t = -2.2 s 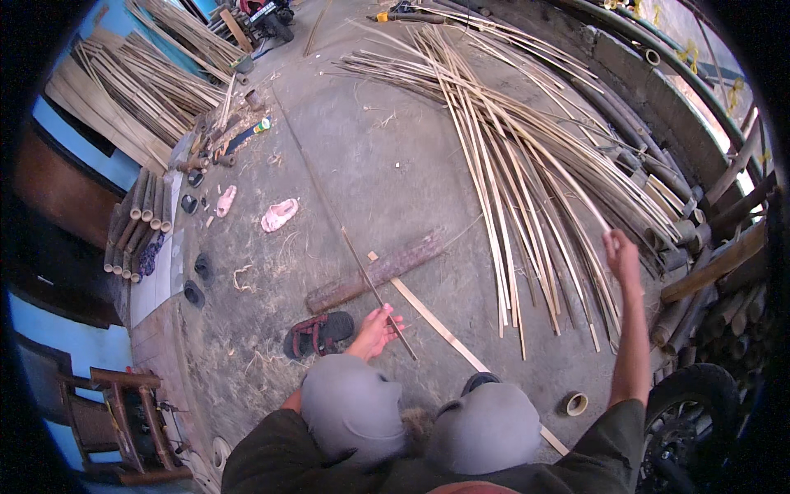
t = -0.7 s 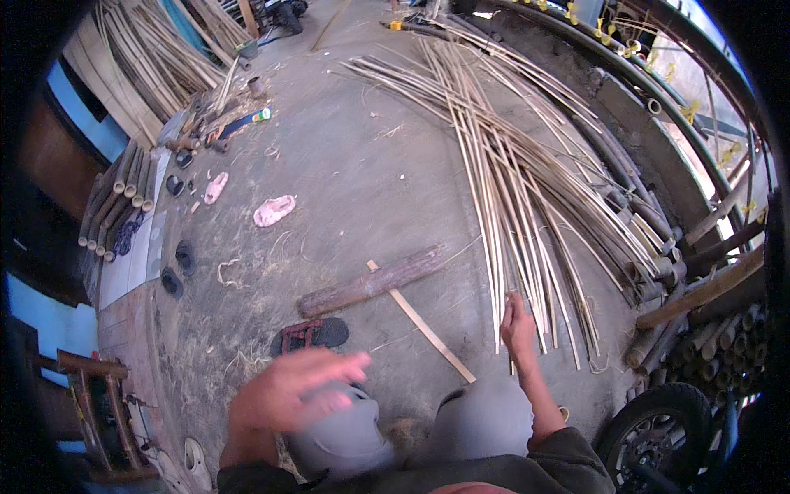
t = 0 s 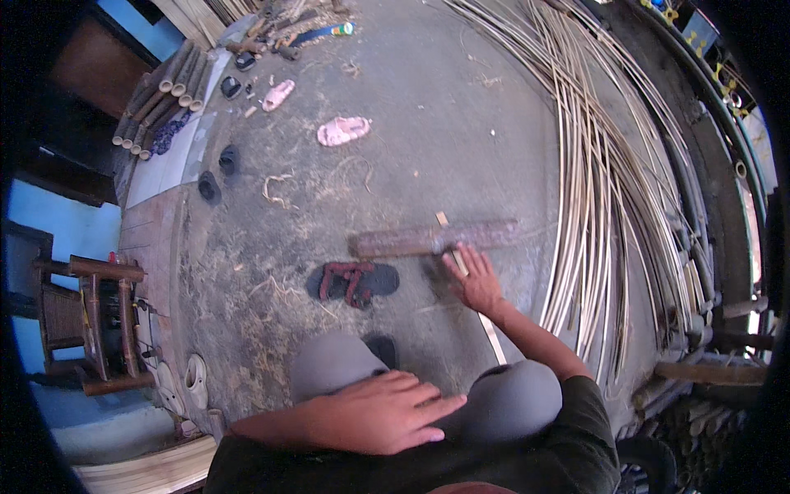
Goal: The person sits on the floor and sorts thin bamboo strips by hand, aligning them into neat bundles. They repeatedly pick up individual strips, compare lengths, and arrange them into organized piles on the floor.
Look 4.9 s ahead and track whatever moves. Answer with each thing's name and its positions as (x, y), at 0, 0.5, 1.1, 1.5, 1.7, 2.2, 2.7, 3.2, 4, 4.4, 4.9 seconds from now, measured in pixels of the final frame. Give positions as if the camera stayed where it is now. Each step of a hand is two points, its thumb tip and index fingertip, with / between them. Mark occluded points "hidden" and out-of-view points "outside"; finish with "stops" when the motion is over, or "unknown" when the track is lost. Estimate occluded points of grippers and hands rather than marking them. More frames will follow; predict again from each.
short brown bamboo log: (434, 238) (424, 175) (427, 149) stops
left hand: (438, 438)/(462, 395) (467, 377)/(470, 360) (374, 437)/(378, 425) (143, 349)/(152, 357) (124, 304)/(132, 311) (183, 138)/(185, 155) (215, 58)/(219, 72) (206, 61)/(210, 68) (265, 21)/(266, 26) outside outside
right hand: (455, 284)/(453, 255) (394, 190)/(398, 159) (610, 464)/(616, 457) (691, 426)/(653, 420) (649, 410)/(622, 419) (684, 219)/(679, 239) (675, 139)/(667, 168) outside outside outside outside

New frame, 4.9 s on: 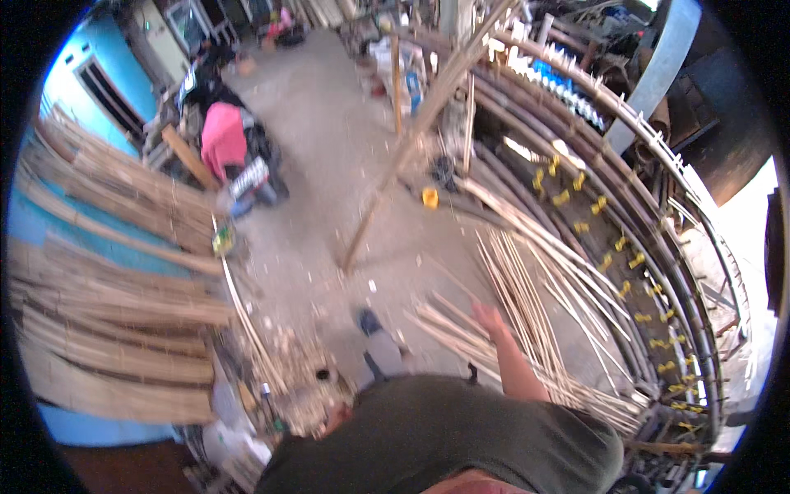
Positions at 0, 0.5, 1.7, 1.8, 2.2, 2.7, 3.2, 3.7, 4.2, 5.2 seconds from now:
bundle of long bamboo slats: (426, 114) (426, 114) (408, 71) (385, 65) (271, 89) (196, 185) (194, 295) (214, 369) (215, 390) (241, 460)
thin bamboo binding tie: hidden (370, 171) (332, 144) (321, 149) (294, 191) hidden hidden hidden hidden hidden
left hand: (342, 396)/(346, 398) (263, 240)/(266, 244) (315, 238)/(316, 247) (321, 254)/(323, 262) (370, 337)/(372, 336) (465, 260)/(461, 256) (462, 236)/(458, 233) (550, 379)/(546, 375) (529, 414)/(527, 408) (544, 402)/(542, 398)
right hand: (478, 304)/(478, 306) (427, 178)/(431, 188) (415, 54)/(407, 59) (387, 46)/(381, 53) (255, 70)/(250, 78) (173, 165)/(174, 181) (185, 300)/(195, 310) (232, 415)/(235, 413) (254, 433)/(257, 428) (305, 477)/(306, 471)

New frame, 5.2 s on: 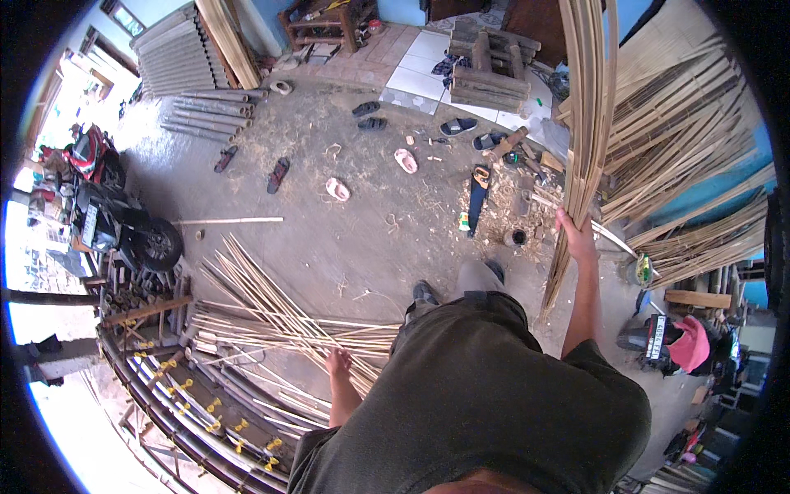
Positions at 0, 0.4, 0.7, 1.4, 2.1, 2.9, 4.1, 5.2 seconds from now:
bundle of long bamboo slats: (586, 161) (576, 144) (438, 114) (211, 148) (241, 145) (252, 175) (437, 226) (453, 256)
thin bamboo binding tie: hidden hidden hidden hidden (368, 178) (388, 218) hidden hidden
left hand: (335, 347)/(338, 349) (324, 332)/(328, 333) (286, 308)/(289, 304) (68, 133)/(93, 81) (120, 97)/(131, 75) (152, 105)/(156, 92) (485, 187)/(486, 181) (493, 278)/(499, 265)
right hand: (559, 207)/(558, 210) (549, 161)/(543, 172) (430, 171)/(435, 190) (274, 194)/(285, 212) (270, 184)/(282, 151) (252, 190)/(264, 185) (464, 235)/(466, 228) (555, 294)/(563, 263)

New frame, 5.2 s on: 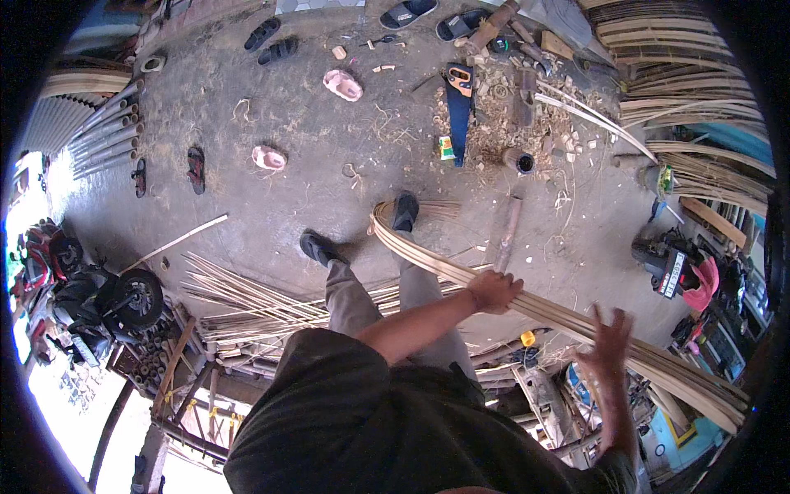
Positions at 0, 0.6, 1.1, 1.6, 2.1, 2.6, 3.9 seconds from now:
bundle of long bamboo slats: (451, 272) (308, 232) (269, 252) (235, 261) (209, 237) (176, 228) (175, 200)
left hand: (506, 307)/(513, 283) (327, 245)/(328, 229) (411, 317)/(424, 264) (394, 336)/(408, 305) (314, 292)/(318, 270) (247, 294)/(249, 267) (170, 236)/(170, 224)
right hand: (579, 350)/(598, 309) (414, 256)/(417, 240) (334, 269)/(335, 261) (261, 271)/(263, 261) (422, 342)/(430, 301) (288, 321)/(286, 301) (193, 240)/(193, 223)

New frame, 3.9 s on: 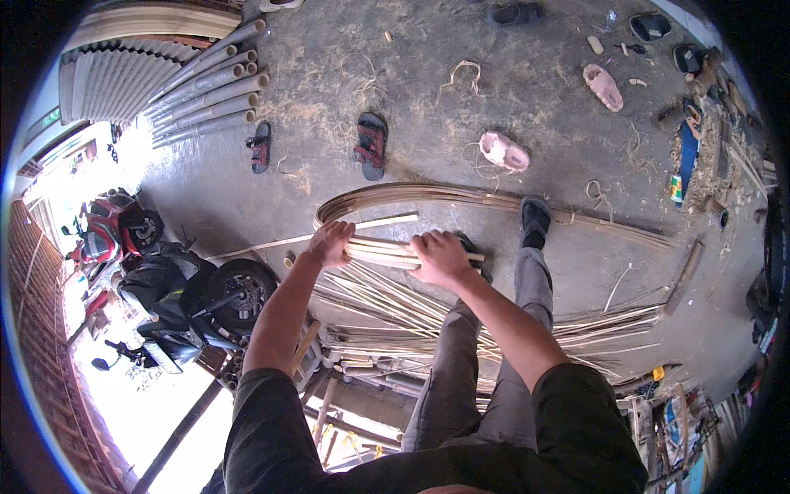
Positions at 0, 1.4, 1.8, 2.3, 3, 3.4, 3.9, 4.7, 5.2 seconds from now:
bundle of long bamboo slats: (370, 195) outside hidden (587, 487) outside outside outside outside outside
right hand: (415, 268)/(419, 242) (639, 386)/(605, 353) (641, 489)/outside (660, 489)/(653, 474) outside/(567, 472) outside outside outside outside

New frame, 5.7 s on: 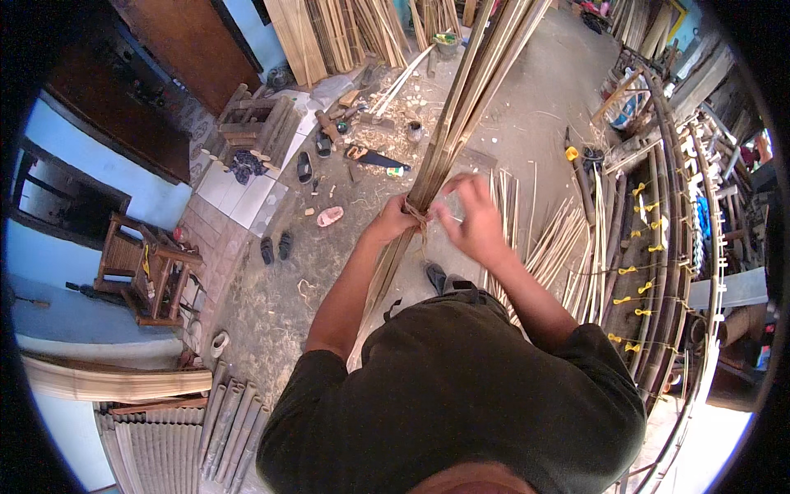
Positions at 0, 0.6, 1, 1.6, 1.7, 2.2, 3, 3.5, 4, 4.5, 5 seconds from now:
bundle of long bamboo slats: (420, 201) (431, 191) (431, 181) (409, 170) (410, 176) (402, 110) (433, 105) (464, 137) (466, 140) (450, 173) (454, 176)
thin bamboo binding tie: (417, 215) (431, 201) (482, 125) (510, 84) hidden hidden hidden hidden hidden hidden hidden
left hand: (427, 218)/(427, 209) (433, 223)/(430, 216) (437, 199)/(431, 200) (414, 192)/(411, 192) (413, 194)/(411, 194) (399, 174)/(392, 178) (440, 100)/(437, 98) (481, 122)/(476, 120) (534, 90)/(534, 95) (529, 103)/(529, 105) (474, 162)/(476, 174)
right hand: (443, 205)/(452, 185) (439, 222)/(440, 226) (510, 164)/(506, 173) (512, 103)/(521, 108) (501, 54)/(496, 61) (425, 22)/(413, 28) (454, 61)/(442, 66) (485, 97)/(486, 98) (488, 102)/(490, 104) (479, 129)/(480, 129) (464, 141)/(457, 143)

